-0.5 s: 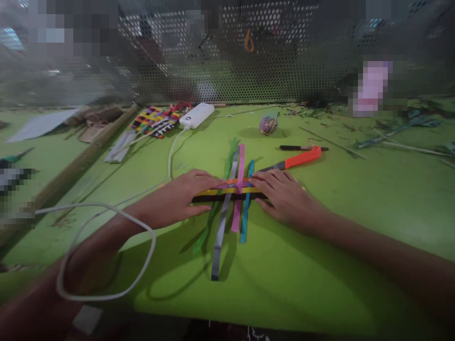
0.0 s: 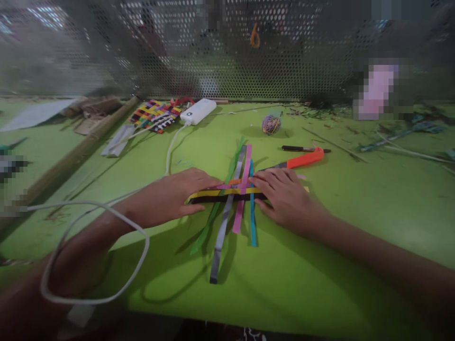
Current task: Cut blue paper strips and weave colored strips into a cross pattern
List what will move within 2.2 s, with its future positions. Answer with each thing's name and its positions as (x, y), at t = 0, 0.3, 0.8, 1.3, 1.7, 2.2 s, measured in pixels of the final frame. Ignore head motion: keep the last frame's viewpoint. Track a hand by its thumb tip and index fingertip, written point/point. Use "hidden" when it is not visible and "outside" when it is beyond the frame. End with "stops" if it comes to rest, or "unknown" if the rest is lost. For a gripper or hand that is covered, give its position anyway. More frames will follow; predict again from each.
left hand: (207, 204)/(226, 187) (219, 210)/(230, 187) (224, 206)/(234, 188) (227, 203)/(239, 190) (228, 198)/(236, 191) (229, 198)/(237, 191)
right hand: (253, 197)/(250, 181) (249, 198)/(246, 182) (245, 201)/(244, 183) (242, 201)/(243, 181) (248, 198)/(243, 183) (246, 198)/(245, 183)

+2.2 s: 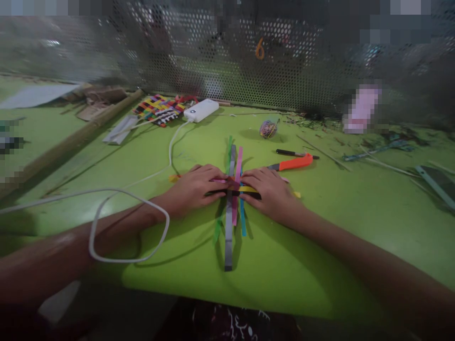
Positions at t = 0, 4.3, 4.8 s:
left hand: (224, 193)/(232, 187) (208, 165)/(218, 167) (208, 166)/(217, 168)

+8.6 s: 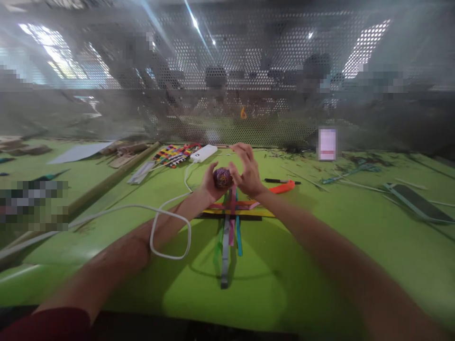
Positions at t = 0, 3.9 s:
right hand: (229, 163)/(227, 147) (212, 169)/(208, 171)

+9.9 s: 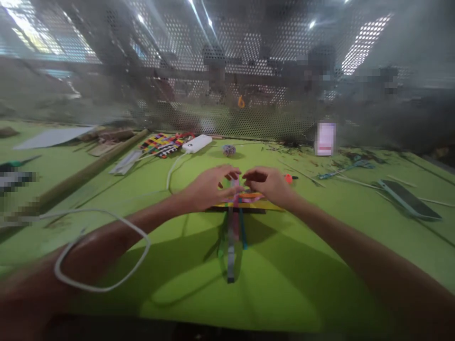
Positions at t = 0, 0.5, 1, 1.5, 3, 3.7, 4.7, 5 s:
orange-handled knife: (288, 179) (288, 179) (288, 179) (288, 179) (292, 166) (314, 201) (295, 217) (294, 216)
left hand: (239, 184)/(239, 175) (224, 201)/(222, 200) (214, 201)/(216, 204) (213, 192)/(210, 195) (239, 223)/(244, 223) (252, 229)/(253, 235) (250, 219)/(251, 217) (246, 217)/(244, 214)
right hand: (247, 184)/(244, 181) (246, 201)/(244, 200) (267, 186)/(262, 191) (276, 180)/(272, 181) (291, 172)/(286, 170) (300, 200)/(299, 207) (276, 241)/(251, 240) (274, 241)/(256, 243)

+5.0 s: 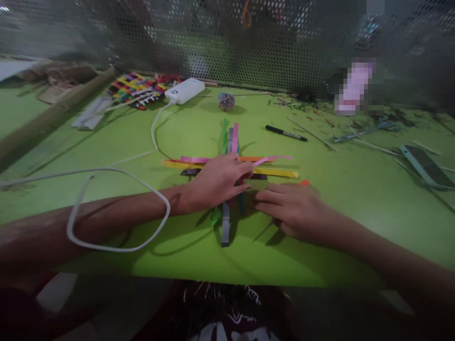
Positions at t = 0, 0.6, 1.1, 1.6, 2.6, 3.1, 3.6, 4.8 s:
orange-handled knife: (304, 184) (305, 182) (312, 185) (318, 188) (314, 191) (305, 191) (308, 193) (306, 190)
left hand: (246, 182)/(244, 179) (245, 191)/(242, 194) (243, 196)/(242, 196) (243, 193)/(240, 196) (241, 196)/(241, 197) stops
right hand: (277, 208)/(256, 209) (282, 206)/(258, 209) (272, 200)/(273, 196) (273, 200)/(267, 200) (268, 203)/(262, 202) (266, 199)/(265, 209) (268, 202)/(267, 211) (264, 196)/(266, 209)

